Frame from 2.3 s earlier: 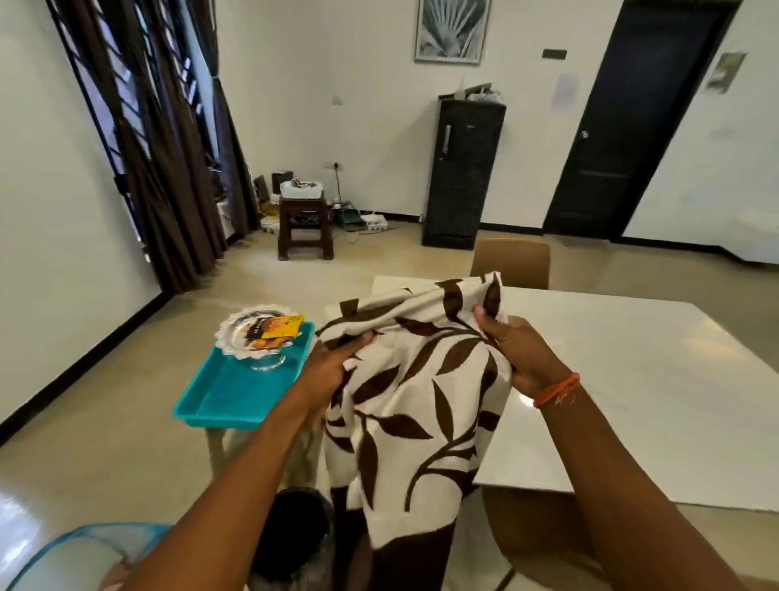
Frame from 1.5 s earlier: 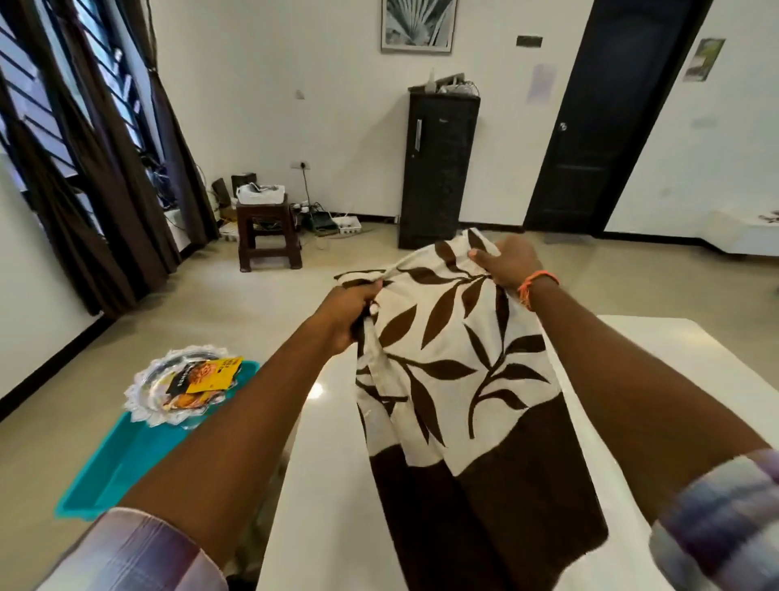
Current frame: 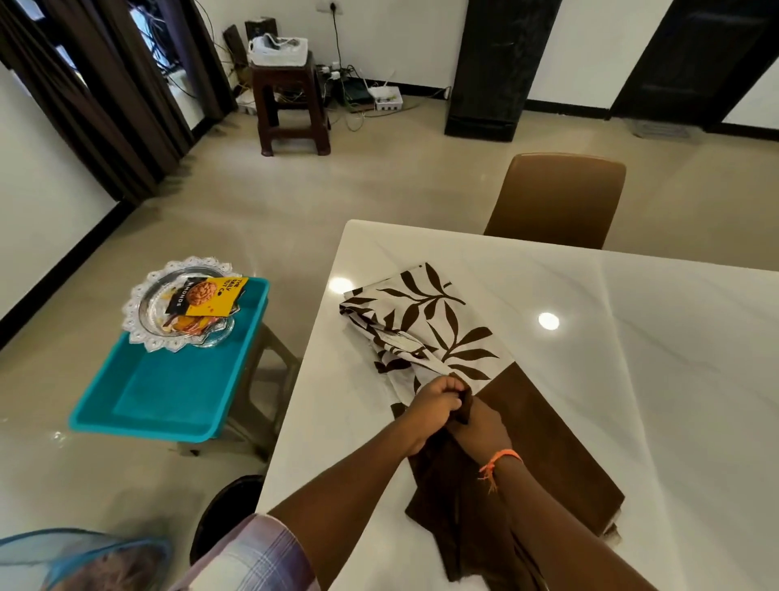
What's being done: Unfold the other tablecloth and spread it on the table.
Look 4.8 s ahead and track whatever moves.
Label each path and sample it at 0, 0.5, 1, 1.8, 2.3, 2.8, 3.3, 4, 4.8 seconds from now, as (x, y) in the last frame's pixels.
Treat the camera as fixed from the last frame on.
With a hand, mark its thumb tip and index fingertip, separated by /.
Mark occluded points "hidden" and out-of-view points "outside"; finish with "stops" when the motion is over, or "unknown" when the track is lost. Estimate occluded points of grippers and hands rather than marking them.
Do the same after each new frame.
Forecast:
brown and cream leaf-print tablecloth: (469, 384) (459, 396) (513, 420) (528, 422) (521, 419) (518, 411) (498, 450) (502, 418) (505, 423)
left hand: (454, 402)/(466, 390) (418, 447)/(429, 406) (408, 426)/(407, 417) (475, 533)/(464, 442) (448, 493)/(398, 455) (441, 449)/(431, 450) (382, 416)/(362, 386) (439, 470)/(451, 457) (443, 404)/(447, 397)
right hand: (447, 421)/(452, 409) (477, 400)/(474, 408) (652, 419)/(675, 421) (539, 474)/(555, 433) (475, 512)/(476, 501) (536, 448)/(538, 476) (683, 447)/(713, 440) (633, 499)/(647, 494) (629, 448)/(625, 434)

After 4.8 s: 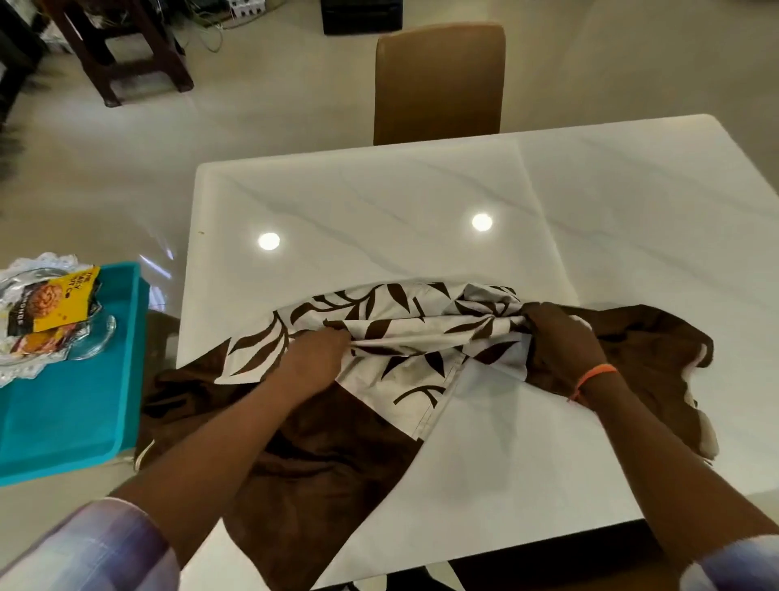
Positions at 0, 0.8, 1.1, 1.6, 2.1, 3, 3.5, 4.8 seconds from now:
brown and cream leaf-print tablecloth: (408, 347) (390, 295) (400, 301) (407, 318) (404, 311) (391, 314) (400, 305) (408, 328)
left hand: (338, 348)/(344, 339) (433, 445)/(411, 386) (385, 423)/(399, 401) (366, 439)/(359, 440) (337, 386)/(317, 358) (340, 424)/(341, 418) (389, 385)/(385, 373) (328, 415)/(330, 422)
right hand: (528, 335)/(524, 322) (465, 353)/(470, 325) (532, 314)/(527, 289) (531, 332)/(532, 320) (400, 417)/(397, 385) (390, 394)/(386, 405) (409, 340)/(401, 337) (374, 467)/(369, 446)

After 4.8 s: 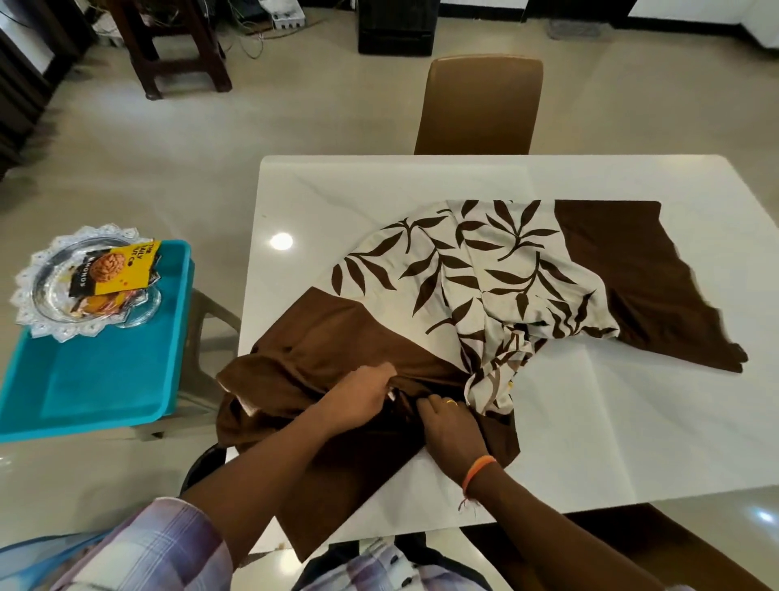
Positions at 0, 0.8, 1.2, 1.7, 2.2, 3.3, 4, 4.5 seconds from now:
brown and cream leaf-print tablecloth: (463, 311) (454, 307) (491, 301) (486, 296) (513, 271) (540, 280) (496, 304) (480, 285)
left hand: (387, 382)/(388, 388) (322, 337)/(328, 326) (422, 289)/(434, 282) (406, 308)/(381, 304) (363, 191)/(351, 185) (478, 287)/(488, 289) (299, 346)/(274, 340) (404, 335)/(401, 314)
right hand: (422, 434)/(419, 414) (469, 364)/(484, 334) (406, 356)/(417, 250) (545, 177)/(547, 159) (658, 282)/(657, 278) (522, 315)/(505, 297) (589, 347)/(598, 337) (478, 315)/(478, 312)

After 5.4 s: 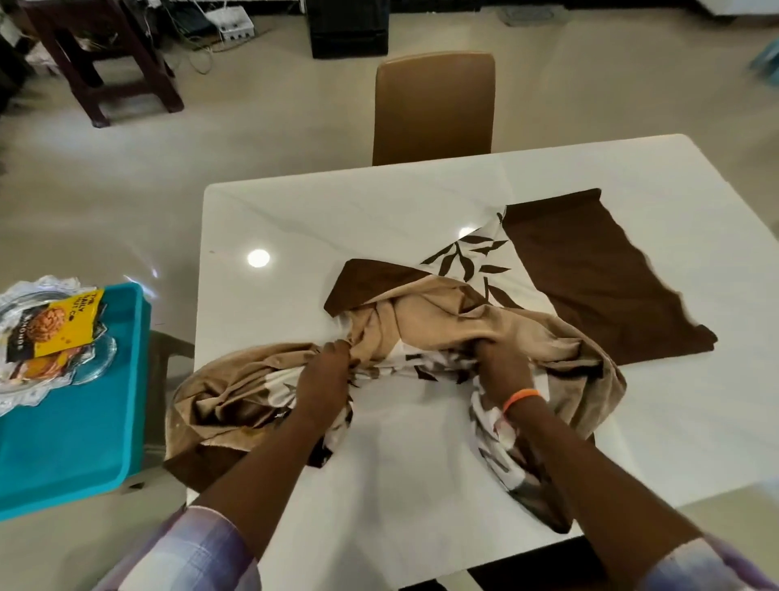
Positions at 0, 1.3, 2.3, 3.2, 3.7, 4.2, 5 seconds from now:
brown and cream leaf-print tablecloth: (438, 329) (444, 325) (441, 348) (462, 360) (447, 356) (468, 246) (459, 319)
left hand: (341, 369)/(343, 353) (399, 376)/(409, 356) (452, 412)/(441, 383) (435, 296)/(404, 271) (377, 297)/(369, 293) (360, 140)/(361, 140) (347, 455)/(331, 450)
right hand: (483, 370)/(477, 350) (543, 328)/(537, 331) (503, 367)/(512, 320) (500, 303)/(505, 288) (494, 314)/(497, 303) (612, 147)/(635, 133) (473, 426)/(465, 394)

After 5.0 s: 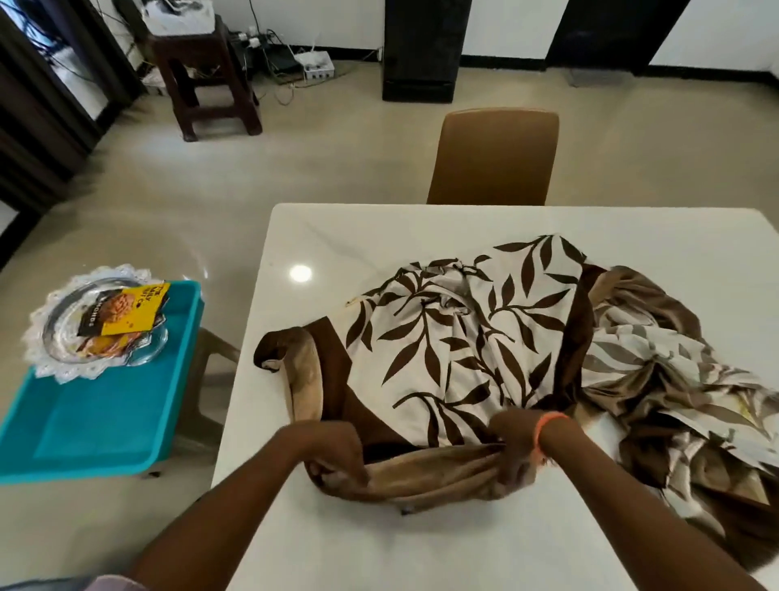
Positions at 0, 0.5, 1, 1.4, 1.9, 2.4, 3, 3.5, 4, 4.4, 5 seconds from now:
brown and cream leaf-print tablecloth: (499, 366) (456, 373) (437, 326) (480, 355) (486, 379) (478, 382) (465, 374) (399, 354) (338, 309) (332, 298) (403, 321)
left hand: (367, 485)/(351, 477) (368, 313)/(357, 297) (325, 246)/(313, 245) (333, 490)/(337, 459) (371, 351)/(372, 390) (426, 266)/(438, 260) (415, 362)/(392, 364) (299, 324)/(301, 341) (288, 336)/(239, 315) (294, 421)/(274, 399) (367, 428)/(365, 400)
right hand: (501, 480)/(495, 445) (416, 281)/(414, 251) (419, 204)/(420, 207) (427, 452)/(440, 431) (390, 362)/(393, 358) (442, 285)/(434, 293) (425, 200)/(412, 224) (370, 246)/(377, 257) (299, 243)/(297, 225) (320, 336)/(338, 317) (355, 405)/(359, 408)

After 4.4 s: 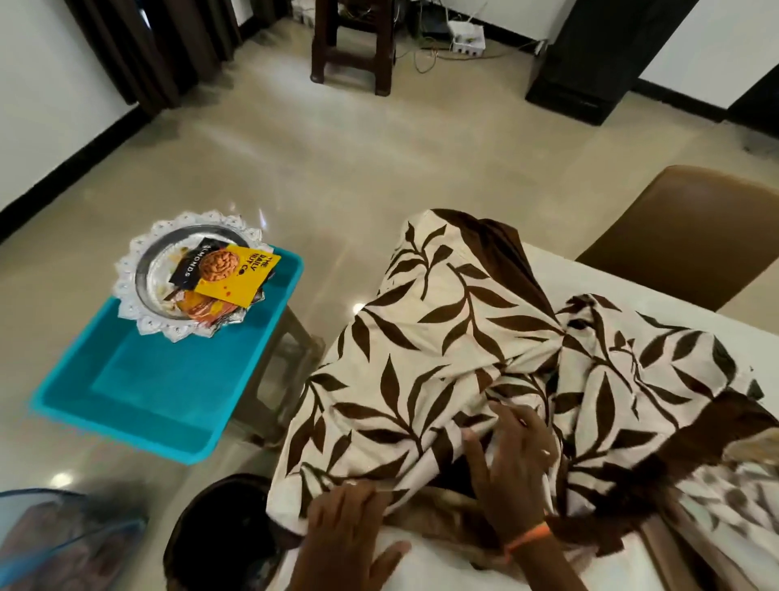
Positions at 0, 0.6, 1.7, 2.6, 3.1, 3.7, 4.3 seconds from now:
brown and cream leaf-print tablecloth: (499, 384) (615, 482) outside outside outside outside outside
left hand: (409, 538)/(388, 490) outside/(518, 560) outside outside outside outside outside
right hand: (471, 432)/(494, 408) outside/(518, 583) outside outside outside outside outside

